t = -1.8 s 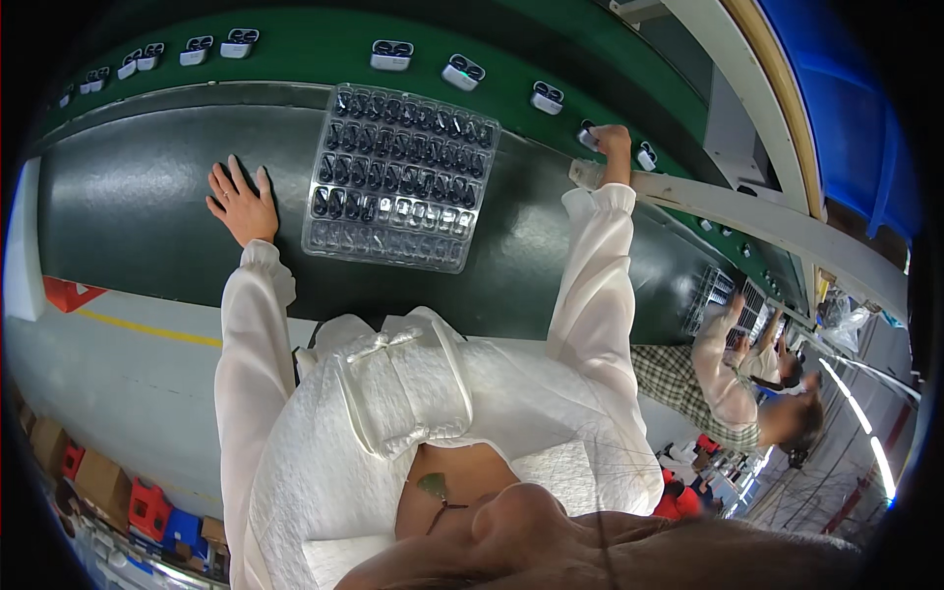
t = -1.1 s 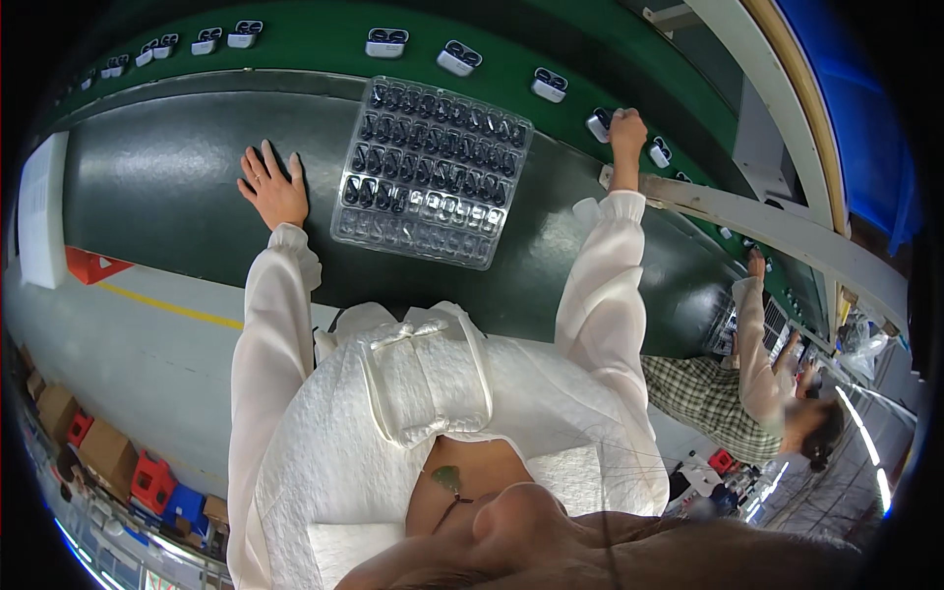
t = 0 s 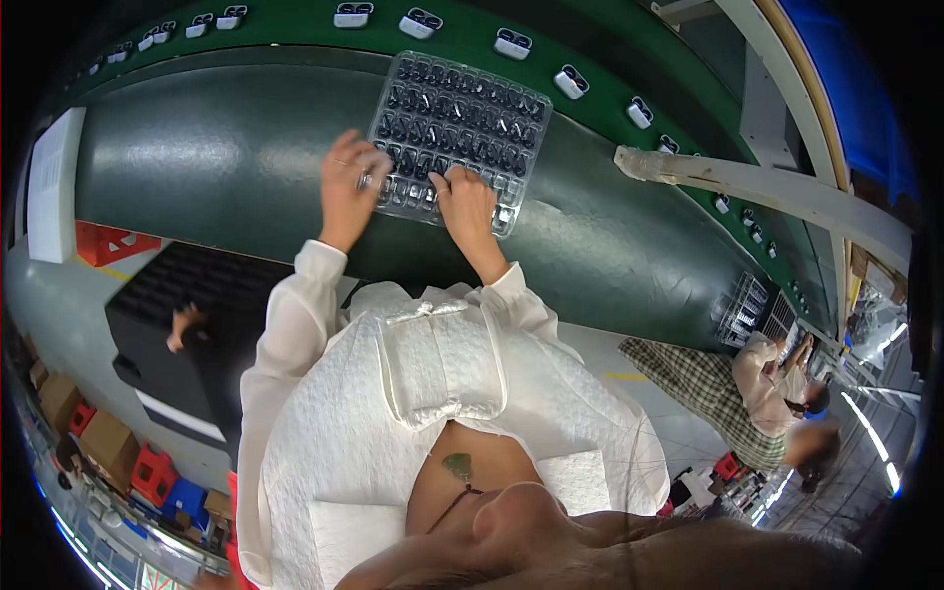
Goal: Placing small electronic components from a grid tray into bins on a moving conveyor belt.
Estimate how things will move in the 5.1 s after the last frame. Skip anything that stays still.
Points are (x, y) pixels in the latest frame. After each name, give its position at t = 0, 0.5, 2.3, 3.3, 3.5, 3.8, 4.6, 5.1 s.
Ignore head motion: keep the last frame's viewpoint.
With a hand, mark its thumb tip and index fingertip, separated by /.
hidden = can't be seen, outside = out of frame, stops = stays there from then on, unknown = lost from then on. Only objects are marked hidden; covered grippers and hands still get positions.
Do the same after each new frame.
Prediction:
black earbud: hidden hidden hidden hidden hidden hidden (621, 111) (475, 182)
left hand: (384, 167)/(382, 157) (424, 172)/(418, 164) (416, 183)/(417, 168) (322, 130)/(297, 114) (320, 133)/(295, 116) (320, 137)/(296, 120) (327, 135)/(302, 118) (325, 131)/(300, 114)
right hand: (436, 176)/(453, 185) (439, 175)/(448, 178) (458, 172)/(461, 168) (474, 164)/(483, 167) (608, 112)/(613, 116) (632, 119)/(641, 122) (621, 103)/(627, 108) (472, 184)/(483, 180)

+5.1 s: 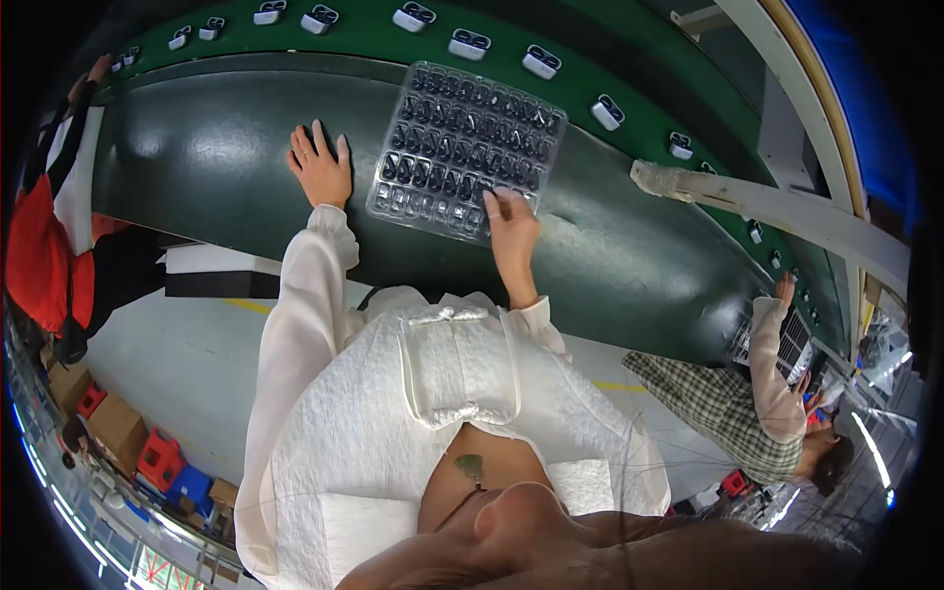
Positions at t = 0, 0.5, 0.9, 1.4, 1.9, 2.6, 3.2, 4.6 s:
black earbud: hidden hidden hidden hidden hidden hidden (616, 94) (497, 195)
left hand: (342, 137)/(317, 120) (343, 135)/(318, 119) (341, 136)/(317, 120) (341, 139)/(316, 123) (336, 141)/(311, 125) (476, 212)/(473, 196) (478, 204)/(469, 201) (448, 187)/(447, 177)
right hand: (488, 195)/(500, 191) (484, 192)/(496, 199) (483, 194)/(496, 201) (479, 198)/(491, 204) (584, 144)/(588, 149) (628, 108)/(628, 107) (609, 87)/(616, 95) (489, 201)/(501, 205)

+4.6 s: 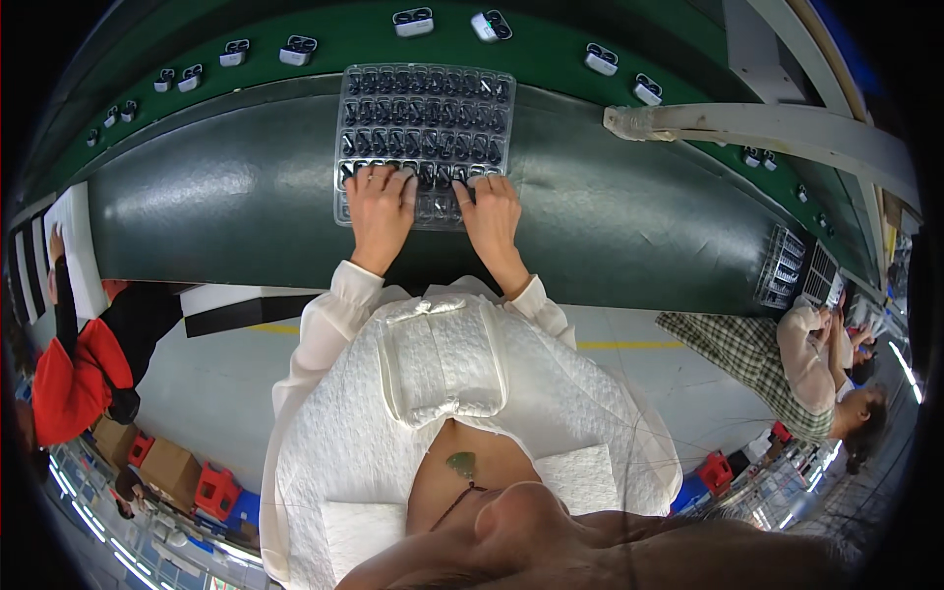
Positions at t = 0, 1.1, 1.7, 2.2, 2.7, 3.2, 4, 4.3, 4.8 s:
black earbud: hidden (601, 67) (554, 99) (483, 184) stops
black earbud: hidden hidden hidden hidden hidden (611, 73) (556, 99) (502, 183) (508, 181)
right hand: (460, 184)/(473, 185) (598, 61)/(607, 64) (575, 98)/(572, 96) (483, 191)/(494, 190) (481, 186)/(495, 189) (608, 70)/(619, 72) (580, 101)/(578, 97) (508, 187)/(520, 181) (497, 189)/(516, 184)

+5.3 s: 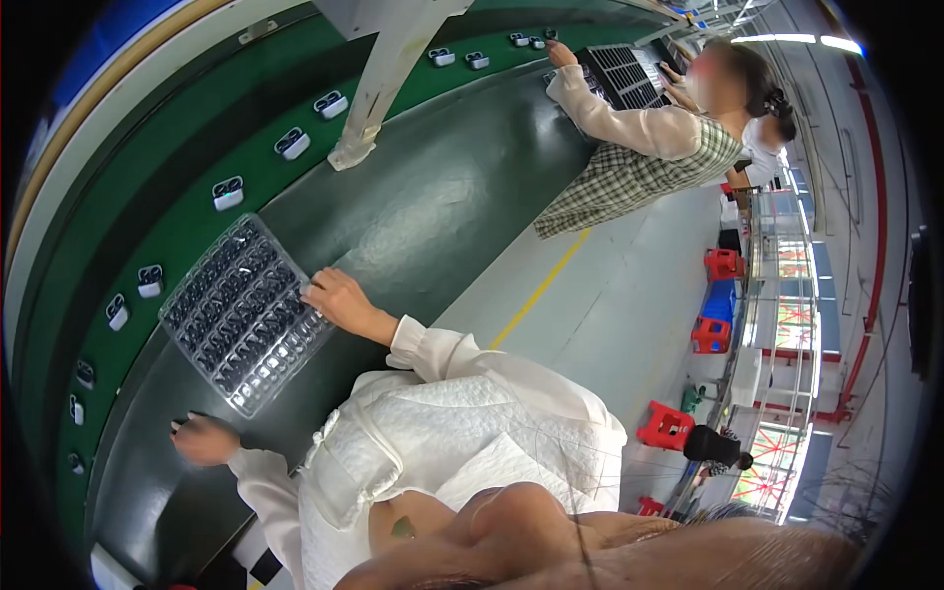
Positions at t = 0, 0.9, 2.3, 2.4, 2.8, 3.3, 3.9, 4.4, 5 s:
black earbud: hidden hidden (212, 186) (211, 191) (227, 386) (242, 406) stops
right hand: (305, 301)/(308, 294) (313, 247)/(314, 244) (212, 181)/(217, 175) (210, 183)/(214, 176) (244, 372)/(236, 363) (256, 396)/(252, 389) (266, 168)/(274, 165) (346, 99)/(352, 97) (318, 107)/(325, 102)

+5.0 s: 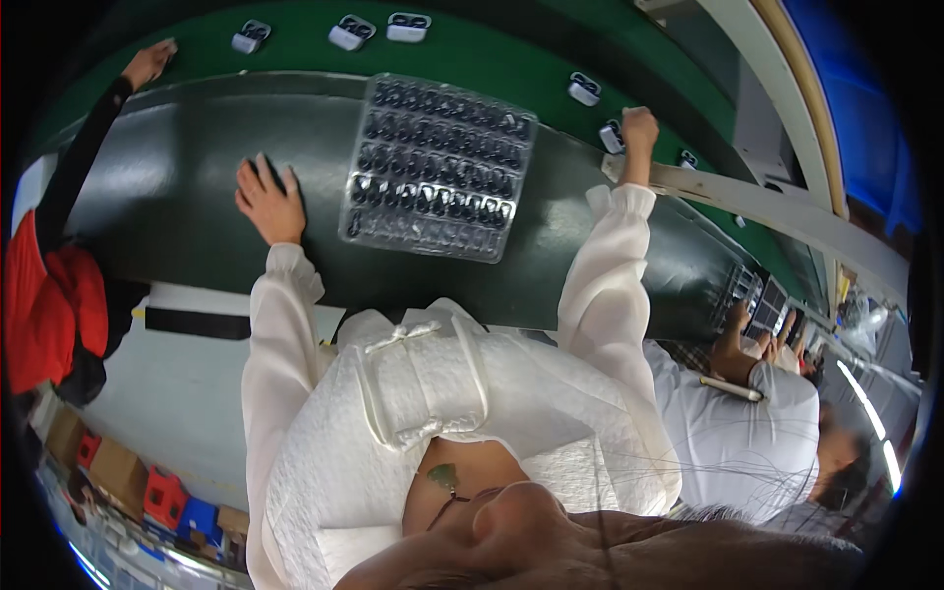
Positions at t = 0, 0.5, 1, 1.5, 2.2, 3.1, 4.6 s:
black earbud: (625, 118) (385, 225) (377, 218) (376, 216) (372, 223) stops
black earbud: hidden hidden hidden hidden hidden (631, 129) (393, 223)
right hand: (628, 113)/(633, 117) (381, 230)/(391, 219) (375, 226)/(390, 225) (374, 223)/(385, 219) (390, 204)/(412, 205) (630, 133)/(630, 135) (384, 234)/(400, 228)

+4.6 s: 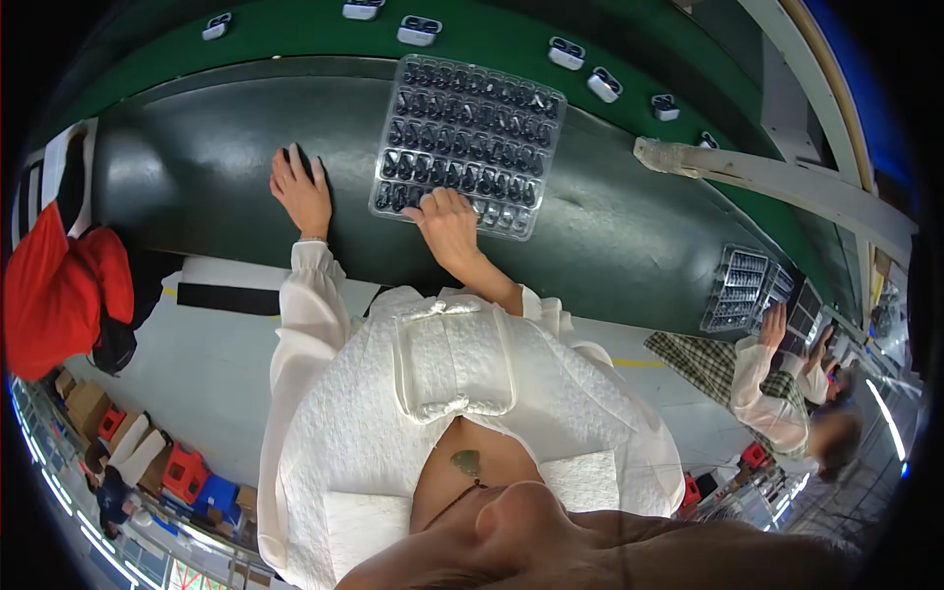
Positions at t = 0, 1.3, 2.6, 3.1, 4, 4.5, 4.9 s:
black earbud: hidden (667, 119) (431, 204) (434, 202) hidden hidden hidden
right hand: (409, 214)/(424, 207) (669, 111)/(676, 115) (435, 212)/(440, 202) (422, 214)/(435, 212) (412, 208)/(426, 206) (444, 187)/(458, 193) (508, 157)/(508, 153)

